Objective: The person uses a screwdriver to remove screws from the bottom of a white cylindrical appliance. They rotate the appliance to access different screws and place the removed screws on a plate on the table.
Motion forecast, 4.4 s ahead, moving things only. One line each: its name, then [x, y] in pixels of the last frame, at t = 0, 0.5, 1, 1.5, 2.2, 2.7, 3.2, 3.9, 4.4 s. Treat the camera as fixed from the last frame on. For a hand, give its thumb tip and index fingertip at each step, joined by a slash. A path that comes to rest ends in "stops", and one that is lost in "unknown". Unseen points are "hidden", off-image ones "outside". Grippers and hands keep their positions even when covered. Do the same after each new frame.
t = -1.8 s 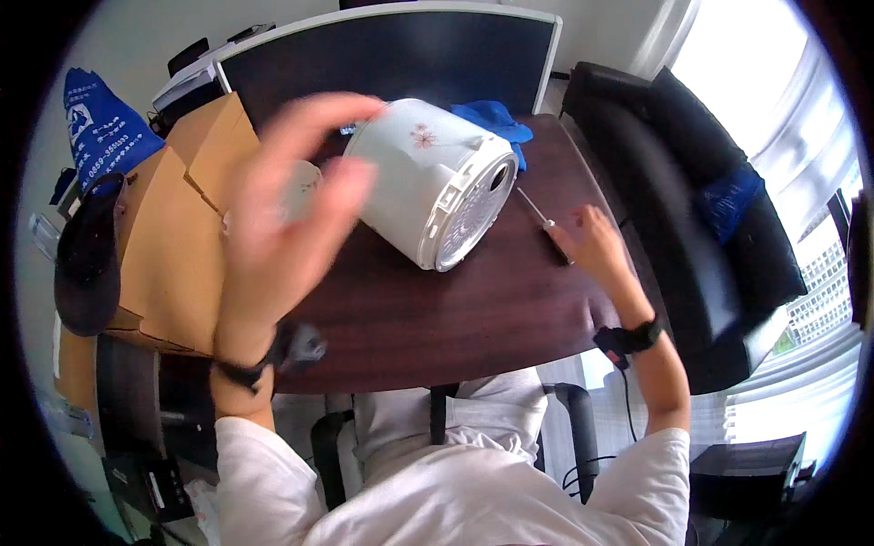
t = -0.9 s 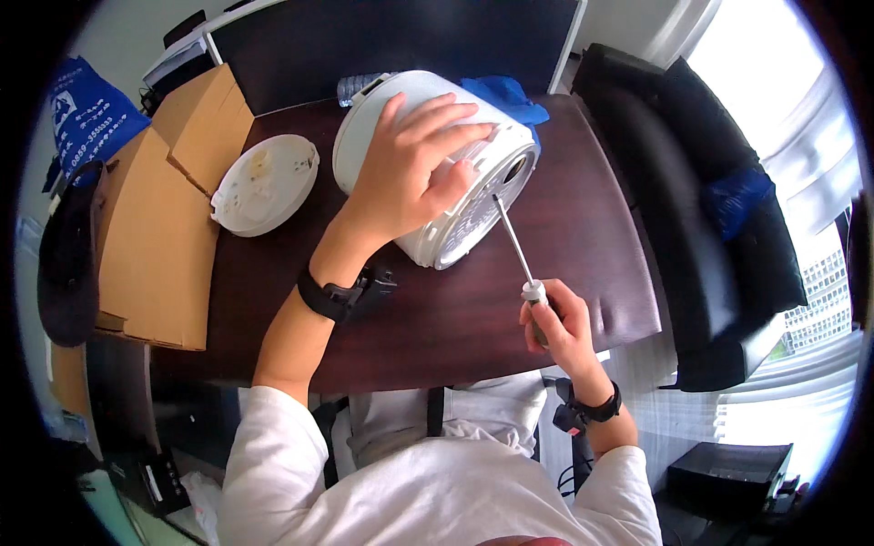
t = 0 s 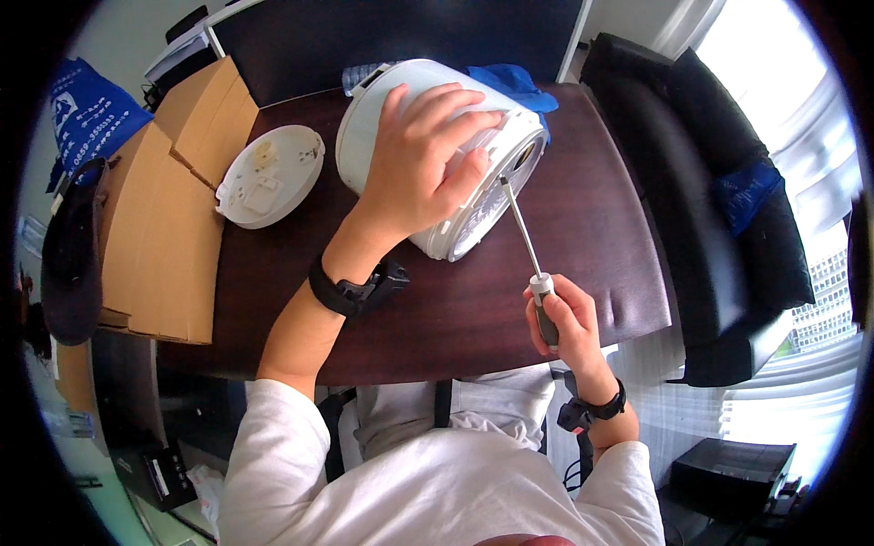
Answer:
white rice cooker: [438, 158] [441, 159] [440, 160] [435, 162] [434, 164] [434, 163] [423, 164] stops
gray-handled screwdriver: [537, 269] [549, 275] [603, 192] [545, 281] [569, 286] [580, 227] [554, 272] [554, 287] [568, 285]
left hand: [481, 151]/[494, 123] [473, 148]/[494, 125] [480, 155]/[498, 131] [485, 163]/[499, 130] [480, 168]/[494, 132] [472, 158]/[491, 129] [481, 168]/[491, 128] stops
right hand: [545, 294]/[527, 295] [551, 309]/[545, 307] [622, 205]/[621, 177] [568, 302]/[529, 312] [597, 290]/[557, 328] [589, 252]/[597, 220] [576, 286]/[542, 313] [579, 299]/[548, 332] [582, 295]/[561, 336]

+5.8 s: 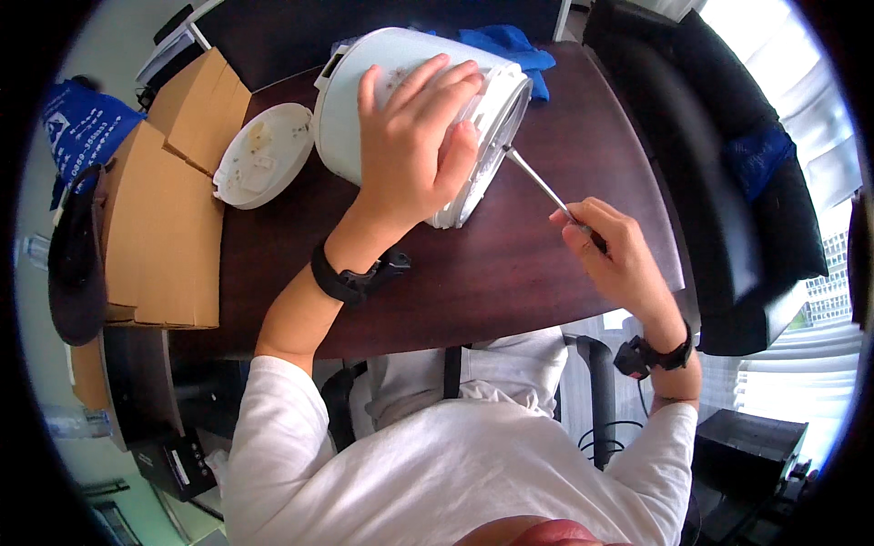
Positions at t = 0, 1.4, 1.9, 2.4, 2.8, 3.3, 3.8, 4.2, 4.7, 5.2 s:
white rice cooker: [421, 124] [420, 127] [420, 129] [418, 127] [423, 126] [425, 127] [430, 143] [423, 147] [428, 176] [410, 182]
gray-handled screwdriver: [565, 210] [567, 213] [585, 219] [566, 175] [571, 178] [575, 96] [563, 92] [544, 99] [573, 163] [542, 195]
left hand: [463, 120]/[480, 86] [464, 123]/[478, 85] [464, 129]/[476, 91] [460, 118]/[470, 84] [466, 129]/[476, 91] [383, 76]/[361, 38] [389, 102]/[350, 46] [381, 108]/[348, 51] [394, 156]/[353, 67] [387, 199]/[373, 83]
right hand: [566, 229]/[558, 224] [571, 232]/[560, 230] [585, 222]/[564, 237] [573, 195]/[568, 172] [567, 201]/[560, 182] [534, 113]/[553, 85] [524, 94]/[524, 96] [516, 107]/[515, 91] [573, 164]/[568, 182] [530, 175]/[512, 179]

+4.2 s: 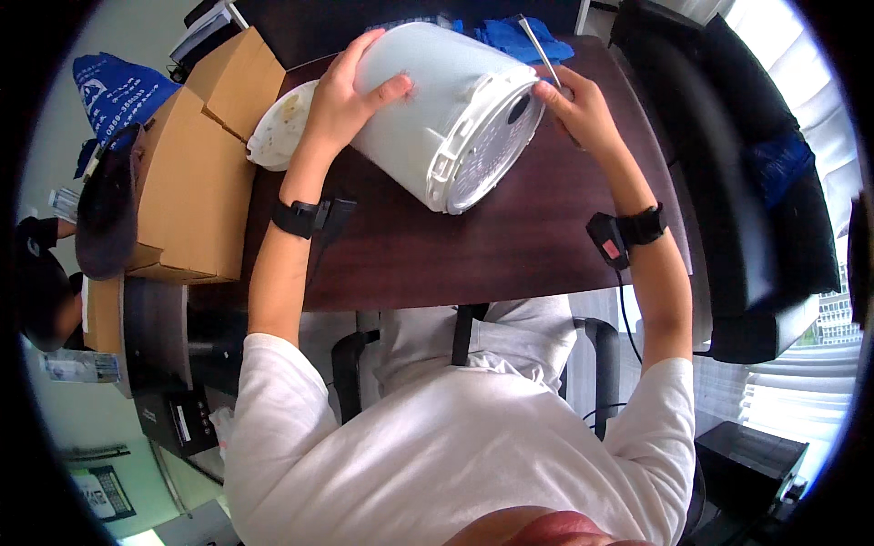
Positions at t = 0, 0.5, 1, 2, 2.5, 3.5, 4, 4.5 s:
white rice cooker: [445, 116] [448, 137] [431, 139] [457, 98] [463, 104] stops
gray-handled screwdriver: [556, 81] [580, 137] [553, 170] [555, 30] [551, 60] [471, 163] [482, 114] [479, 122]
left hand: [410, 78]/[382, 31] [419, 117]/[387, 43] [411, 149]/[404, 56] [387, 139]/[398, 124] [399, 98]/[390, 98] [418, 126]/[400, 105] [416, 129]/[396, 112] [418, 136]/[392, 123]
right hand: [529, 85]/[531, 74] [579, 136]/[576, 155] [542, 150]/[527, 155] [532, 41]/[526, 44] [534, 77]/[533, 71] [461, 161]/[496, 202] [498, 105]/[493, 128] [489, 113]/[491, 139]

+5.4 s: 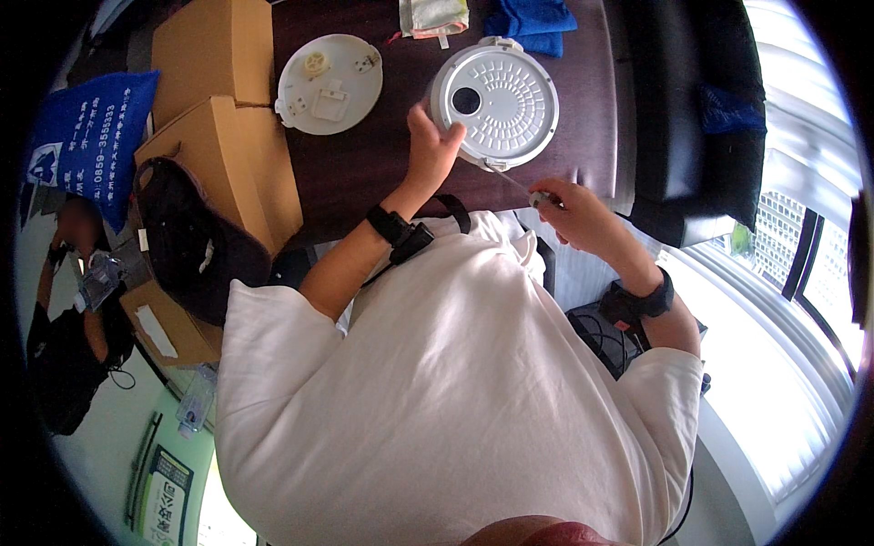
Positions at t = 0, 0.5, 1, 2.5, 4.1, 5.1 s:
gray-handled screwdriver: [529, 192] [529, 193] [530, 193] [532, 164] [540, 180] [535, 196]
right hand: [540, 201]/[531, 195] [540, 202]/[533, 195] [542, 202]/[532, 195] [558, 181]/[544, 158] [550, 193]/[541, 171] [545, 201]/[533, 199]

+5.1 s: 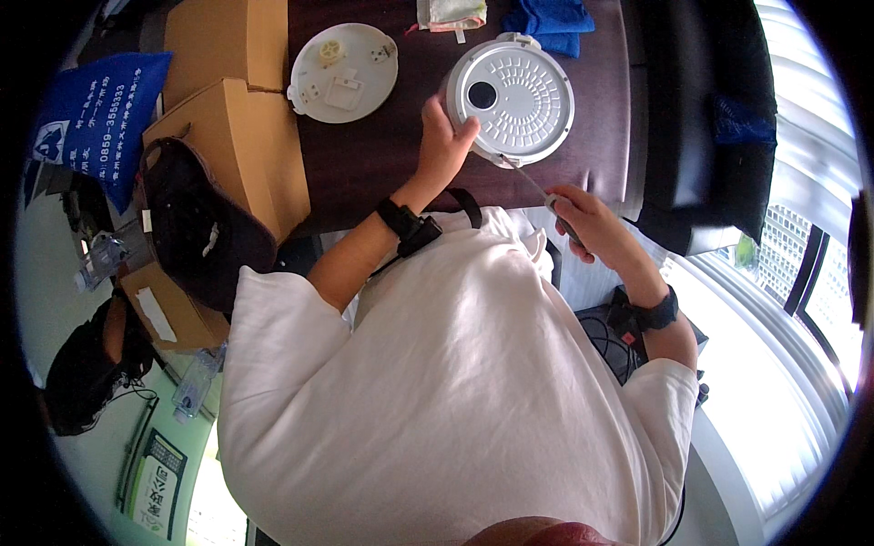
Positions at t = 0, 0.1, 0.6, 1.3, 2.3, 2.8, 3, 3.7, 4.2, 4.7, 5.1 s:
gray-handled screwdriver: [546, 195] [546, 196] [545, 174] [576, 162] [563, 165] [563, 166] [564, 163] [584, 169] [595, 167] [598, 178] [599, 176]
left hand: [478, 119]/[447, 92] [477, 118]/[448, 92] [477, 118]/[448, 94] [492, 165]/[497, 147] [498, 161]/[490, 152] [497, 161]/[493, 154] [488, 152]/[483, 145] [327, 79]/[321, 81] [320, 78]/[314, 77] [500, 114]/[502, 86] [548, 156]/[553, 108]
right hand: [556, 200]/[544, 198] [555, 200]/[545, 197] [565, 195]/[555, 176] [590, 187]/[582, 162] [573, 183]/[568, 162] [572, 185]/[567, 164] [576, 184]/[572, 162] [590, 188]/[588, 169] [601, 191]/[599, 169] [606, 198]/[605, 182] [607, 190]/[604, 175]

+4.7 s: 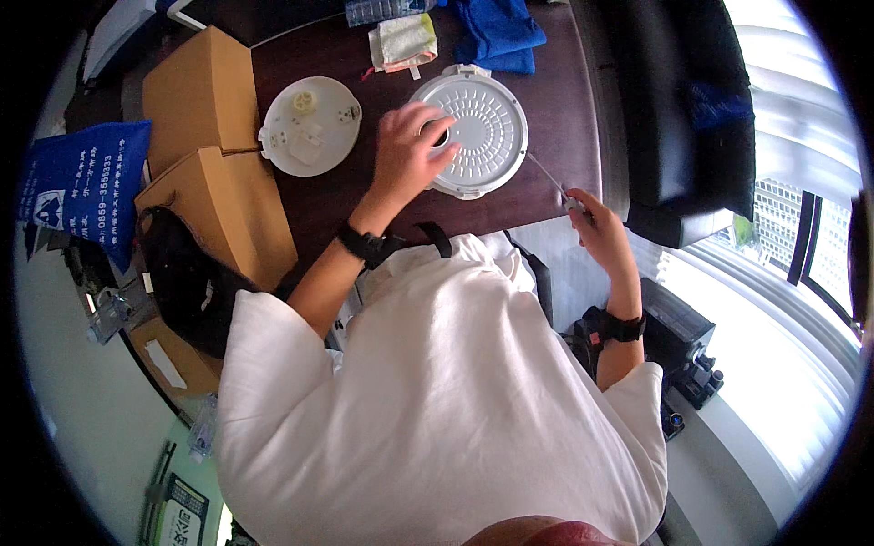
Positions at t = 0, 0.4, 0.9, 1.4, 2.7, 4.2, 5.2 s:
white rice cooker: [467, 132] [462, 128] [462, 129] [456, 128] [447, 133] stops
gray-handled screwdriver: [563, 192] [563, 190] [570, 173] [574, 150] [566, 156] [563, 144] [553, 131]
left hand: [455, 146]/[452, 120] [510, 179]/[508, 130] [504, 180]/[506, 133] [498, 177]/[507, 131] [492, 177]/[499, 133] stops
right hand: [572, 211]/[570, 195] [571, 203]/[568, 189] [584, 185]/[576, 170] [576, 156]/[571, 146] [573, 157]/[586, 160] [567, 146]/[588, 151] [566, 140]/[570, 127]

